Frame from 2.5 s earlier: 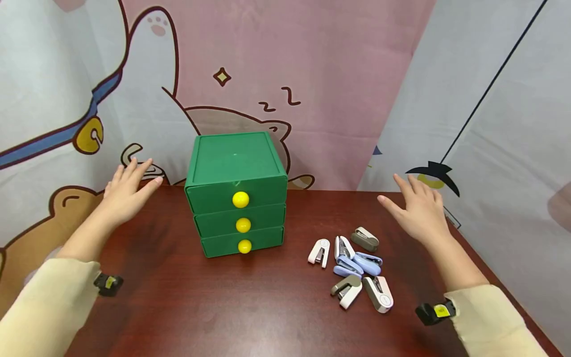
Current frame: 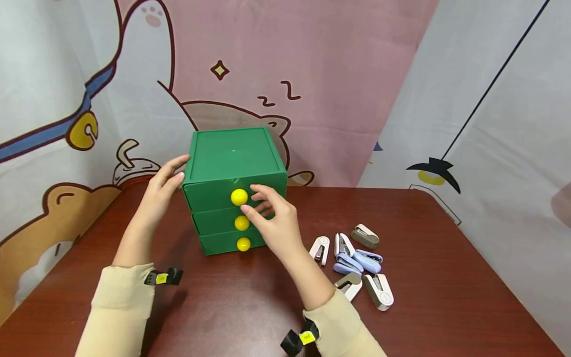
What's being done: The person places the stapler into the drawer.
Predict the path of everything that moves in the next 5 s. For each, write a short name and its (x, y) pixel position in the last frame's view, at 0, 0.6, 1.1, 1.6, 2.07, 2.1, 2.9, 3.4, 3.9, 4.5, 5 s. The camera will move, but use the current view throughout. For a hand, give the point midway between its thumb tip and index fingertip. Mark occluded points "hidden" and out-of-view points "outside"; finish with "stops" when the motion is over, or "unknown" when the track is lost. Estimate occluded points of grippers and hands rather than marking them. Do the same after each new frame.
green drawer with yellow knob: (236, 192) (236, 193) (238, 202) (239, 215) (238, 226) stops
right hand: (252, 197) (242, 198) (243, 212) (246, 228) (244, 242) (245, 242) (274, 243) (309, 240) (323, 236) (323, 243) (324, 246)

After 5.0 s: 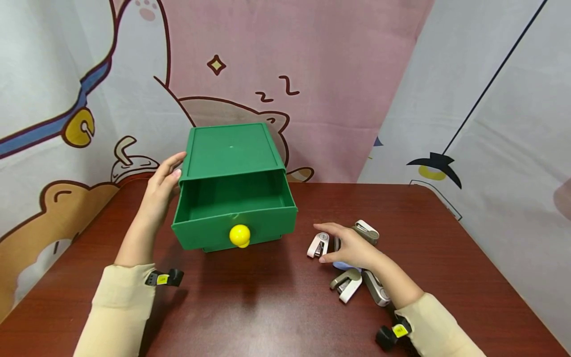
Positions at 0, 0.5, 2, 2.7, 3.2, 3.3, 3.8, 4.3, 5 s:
white mini stapler: (319, 245) (319, 246) (326, 213) (322, 186) (298, 181) (293, 180) (269, 186) (271, 206) (271, 206)
right hand: (323, 243) (322, 248) (329, 216) (326, 187) (302, 182) (296, 181) (272, 187) (268, 190) (288, 189)

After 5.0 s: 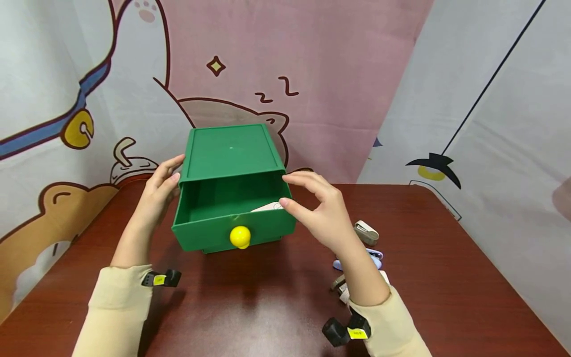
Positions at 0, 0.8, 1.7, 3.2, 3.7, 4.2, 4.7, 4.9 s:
gray and white mini stapler: (366, 233) (366, 233) (366, 233) (365, 227) (361, 217) (344, 209) (334, 203) (329, 200)
right hand: (288, 190) (342, 203) (367, 217) (370, 224) (365, 214) (348, 207) (337, 201) (333, 198)

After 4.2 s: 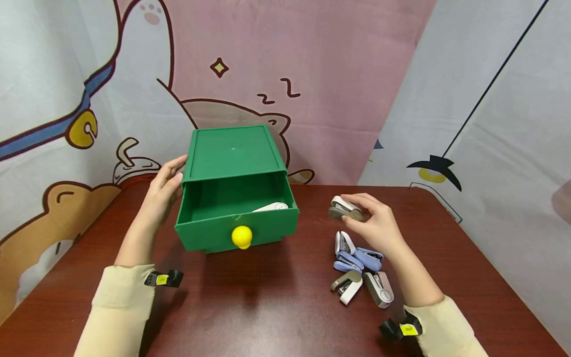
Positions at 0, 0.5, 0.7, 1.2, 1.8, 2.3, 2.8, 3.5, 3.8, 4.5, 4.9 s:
gray and white mini stapler: (345, 209) (335, 203) (331, 200) (306, 186) (259, 179) (244, 192) (242, 203) (228, 211) stops
right hand: (349, 208) (338, 202) (334, 199) (310, 184) (262, 177) (246, 192) (245, 199) (265, 180) (284, 182) (323, 200) (341, 213)

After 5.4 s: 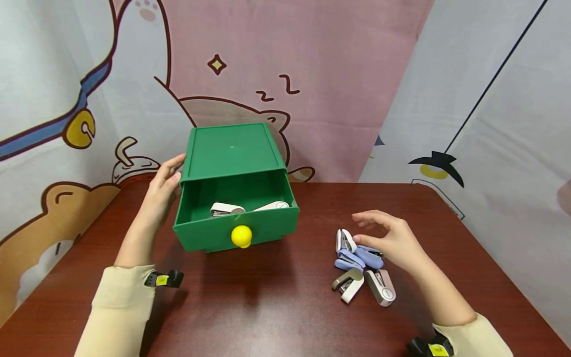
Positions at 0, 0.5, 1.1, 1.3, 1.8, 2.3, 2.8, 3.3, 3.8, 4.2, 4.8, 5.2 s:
light blue mini stapler: (370, 257) (370, 257) (370, 257) (370, 256) (369, 256) (372, 251) (367, 234) (350, 219) (330, 196) (301, 182) (261, 184) (254, 190)
right hand: (360, 228) (370, 240) (374, 249) (374, 253) (371, 256) (374, 250) (368, 234) (353, 218) (334, 193) (303, 179) (264, 184) (258, 188)

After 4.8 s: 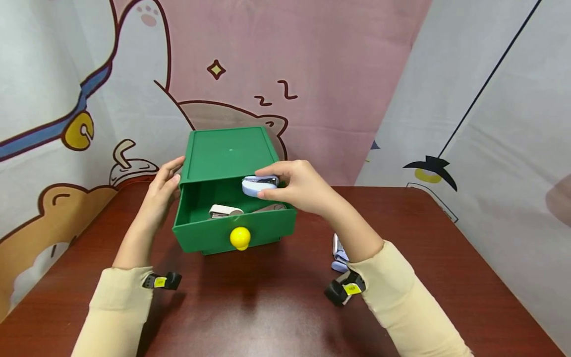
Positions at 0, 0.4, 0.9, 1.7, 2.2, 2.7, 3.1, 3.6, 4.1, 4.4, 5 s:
green drawer with yellow knob: (236, 227) (236, 227) (236, 227) (236, 227) (236, 227) (236, 227) (235, 227) (235, 225) (233, 209) (233, 196) (233, 192)
light blue mini stapler: (260, 185) (254, 191) (253, 198) (252, 195) (252, 195) (252, 195) (252, 195) (252, 195) (252, 195) (252, 195) hidden
right hand: (263, 186) (256, 190) (251, 193) (262, 184) (268, 204) (257, 236) (249, 245) (242, 241) (240, 220) (239, 203) (241, 198)

